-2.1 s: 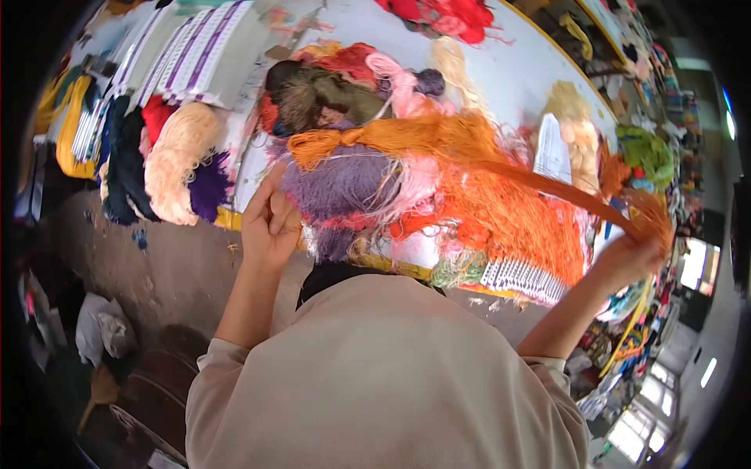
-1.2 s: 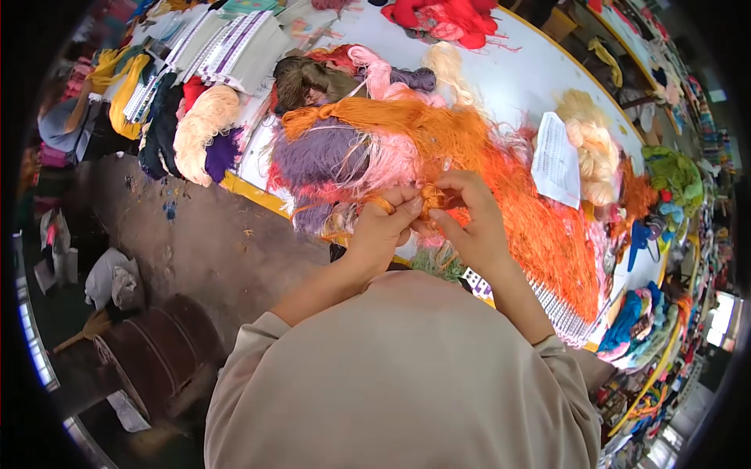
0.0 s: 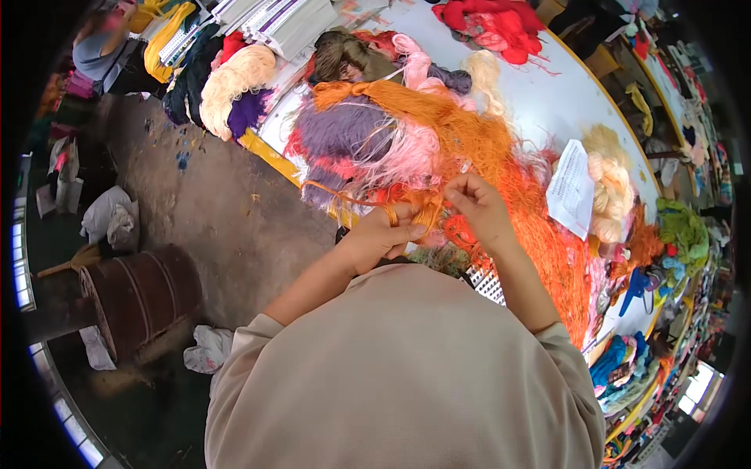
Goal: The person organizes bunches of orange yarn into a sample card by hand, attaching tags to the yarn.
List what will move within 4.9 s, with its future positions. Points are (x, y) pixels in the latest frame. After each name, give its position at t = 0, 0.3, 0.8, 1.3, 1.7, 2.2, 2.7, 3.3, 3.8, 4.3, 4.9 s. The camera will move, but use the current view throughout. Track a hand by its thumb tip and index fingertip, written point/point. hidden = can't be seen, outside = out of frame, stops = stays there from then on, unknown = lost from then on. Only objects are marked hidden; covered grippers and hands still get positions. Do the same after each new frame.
loose bunch of orange yarn: (422, 215) (421, 215) (425, 219) (426, 202) (422, 203) (425, 201) (430, 191) (427, 187) (421, 194) (424, 171) (352, 137)
left hand: (425, 224)/(429, 222) (422, 235)/(429, 217) (421, 245)/(427, 224) (414, 221)/(416, 202) (426, 211)/(423, 200) (422, 199)/(424, 200) (428, 193)/(428, 198) (417, 183)/(421, 188) (414, 181)/(414, 185) (396, 182)/(395, 190) (134, 99)/(143, 105)
right hand: (447, 196)/(447, 193) (441, 196)/(442, 188) (451, 187)/(449, 183) (445, 210)/(448, 198) (440, 214)/(440, 203) (441, 207)/(444, 198) (449, 200)/(450, 186) (448, 198)/(444, 175) (471, 187)/(473, 151) (501, 161)/(494, 151) (530, 171)/(527, 165)

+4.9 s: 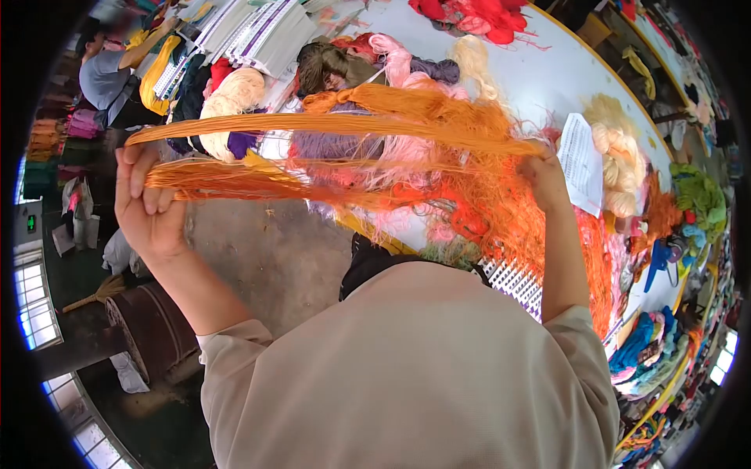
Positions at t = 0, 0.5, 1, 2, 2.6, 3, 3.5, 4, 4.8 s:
loose bunch of orange yarn: (317, 152) (335, 163) (380, 148) (390, 148) (388, 148) (389, 149) (395, 162) (382, 152) (386, 154)
left hand: (120, 155)/(126, 161) (282, 131)/(351, 122) (335, 138)/(371, 115) (336, 138)/(385, 107) (331, 137)/(378, 109) unknown
right hand: (523, 153)/(519, 147) (445, 158)/(434, 134) (420, 178)/(408, 191) (433, 159)/(445, 145) (444, 159)/(445, 152) (429, 170)/(434, 164) (444, 137)/(445, 130) (424, 159)/(428, 154) (433, 161)/(434, 160)

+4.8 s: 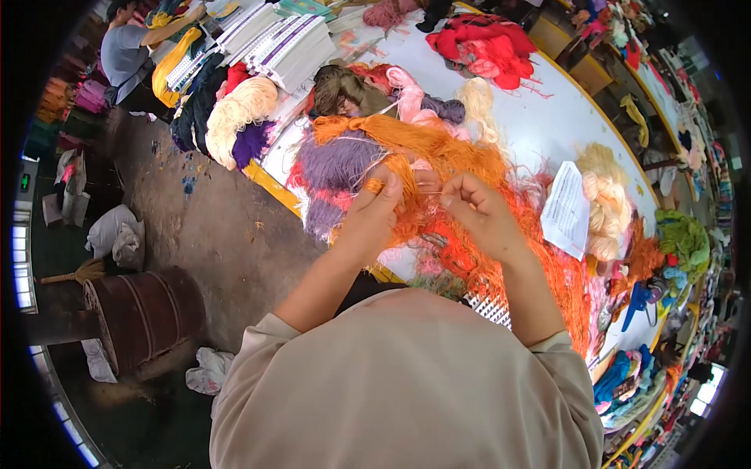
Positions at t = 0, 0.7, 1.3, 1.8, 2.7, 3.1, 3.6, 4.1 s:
loose bunch of orange yarn: (402, 190) (372, 175) (278, 119) (394, 119) (359, 157) (259, 126) (161, 136) (263, 119)
left hand: (390, 171)/(417, 159) (286, 116)/(310, 121) (182, 4)/outside (349, 19)/(425, 23) (258, 36)/(257, 41) (108, 21)/(98, 35) (82, 86)/(94, 73) (227, 106)/(245, 104)
right hand: (443, 202)/(444, 200) (448, 202)/(442, 201) (494, 216)/(495, 212) (419, 154)/(418, 132) (510, 199)/(510, 214) (512, 230)/(510, 241) (469, 212)/(468, 214) (428, 161)/(431, 159)

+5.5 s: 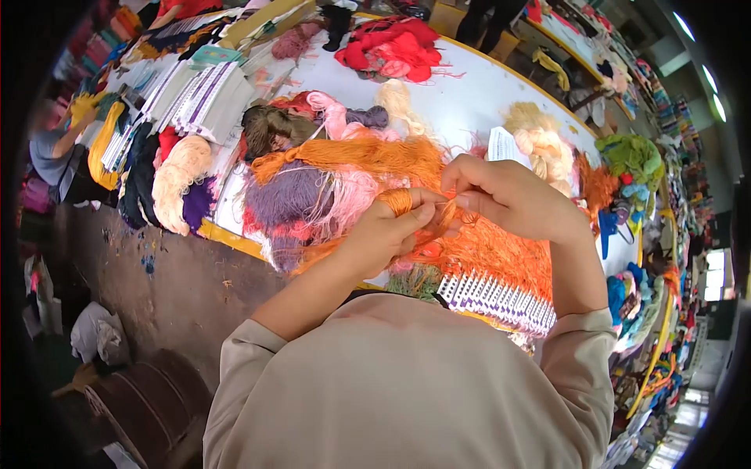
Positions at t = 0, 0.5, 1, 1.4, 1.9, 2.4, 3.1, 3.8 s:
loose bunch of orange yarn: (399, 204) (362, 208) (386, 206) (393, 207) (378, 201) (368, 212) (369, 220) (369, 212)
left hand: (429, 202)/(445, 206) (407, 210)/(409, 205) (411, 202)/(421, 214) (411, 201)/(417, 213) (405, 194)/(411, 200) (411, 211)/(409, 202) (408, 219)/(405, 213) (405, 211)/(401, 207)
right hand: (464, 203)/(452, 187) (418, 193)/(403, 185) (440, 146)/(434, 137) (430, 197)/(428, 188) (432, 200)/(431, 195) (430, 206)/(431, 202) (426, 212)/(426, 208) (422, 202)/(423, 203)

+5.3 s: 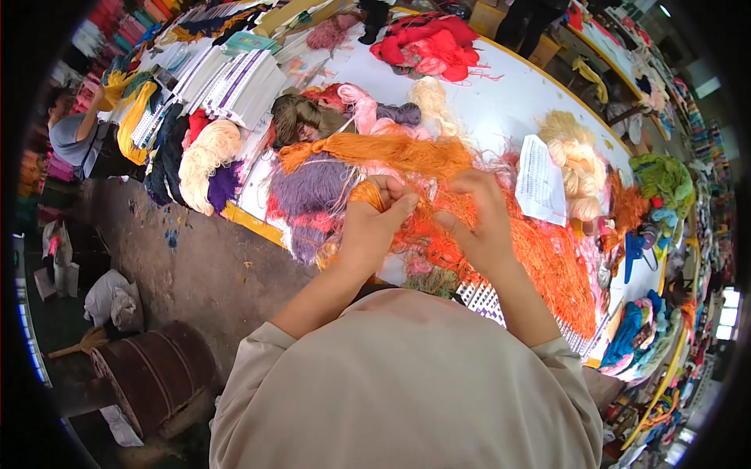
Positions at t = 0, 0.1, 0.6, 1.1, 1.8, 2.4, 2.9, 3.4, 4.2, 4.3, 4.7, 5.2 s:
loose bunch of orange yarn: (370, 197) (372, 197) (376, 201) (377, 200) (374, 197) (378, 194) (396, 223) (360, 209) (410, 197) (406, 198) (334, 174) (231, 172)
left hand: (411, 199)/(401, 191) (415, 202)/(405, 194) (421, 205)/(411, 197) (419, 201)/(413, 190) (408, 195)/(404, 189) (416, 200)/(411, 190) (405, 232)/(410, 238) (337, 180)/(337, 197) (425, 177)/(431, 192) (422, 191)/(421, 204) (220, 71)/(232, 84) (65, 84)/(68, 86)
right hand: (445, 205)/(459, 190) (433, 220)/(445, 199) (430, 219)/(438, 210) (440, 219)/(445, 216) (429, 214)/(435, 207) (431, 206)/(428, 184) (435, 191)/(438, 202) (459, 192)/(457, 203) (449, 179)/(446, 191) (465, 171)/(461, 184) (496, 201)/(497, 208) (504, 190)/(499, 199)

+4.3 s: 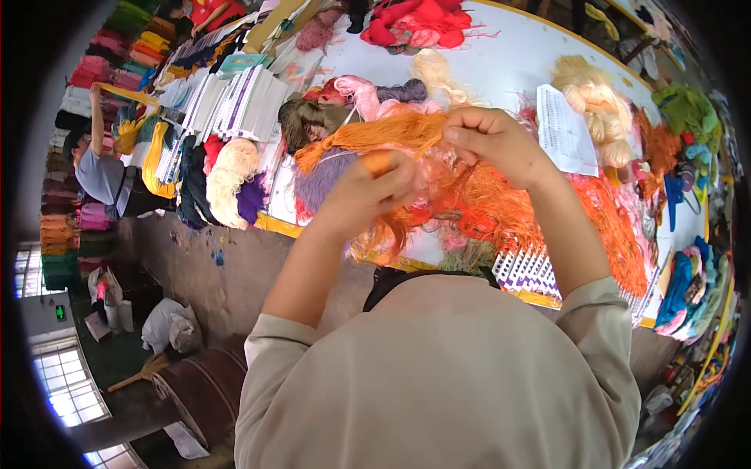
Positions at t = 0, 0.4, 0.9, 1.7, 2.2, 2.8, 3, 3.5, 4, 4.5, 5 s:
loose bunch of orange yarn: (393, 176) (310, 170) (220, 192) (218, 230) (216, 190) (240, 185) (245, 202) (226, 206) (230, 140) (199, 137) (200, 135)
knotted orange yarn skein: (397, 131) (397, 131) (397, 131) (381, 133) (447, 115) (431, 146) (406, 137) (386, 114) (341, 100) (280, 116) (283, 111)
left hand: (406, 165)/(412, 178) (180, 114)/(195, 120) (67, 160)/(70, 162) (192, 223)/(199, 219) (189, 168)/(197, 158) (246, 173)/(256, 172) (253, 191)/(265, 192) (235, 193)/(244, 194) (262, 125)/(259, 106) (212, 118)/(222, 121) (215, 113)/(225, 109)
right hand: (449, 134)/(451, 148) (507, 159)/(510, 167) (519, 147)/(516, 158) (329, 140)/(327, 134) (546, 113)/(570, 88) (474, 181)/(481, 175) (393, 160)/(395, 144) (360, 89)/(357, 92) (284, 79)/(287, 77) (249, 99)/(246, 83) (240, 124)/(245, 108)

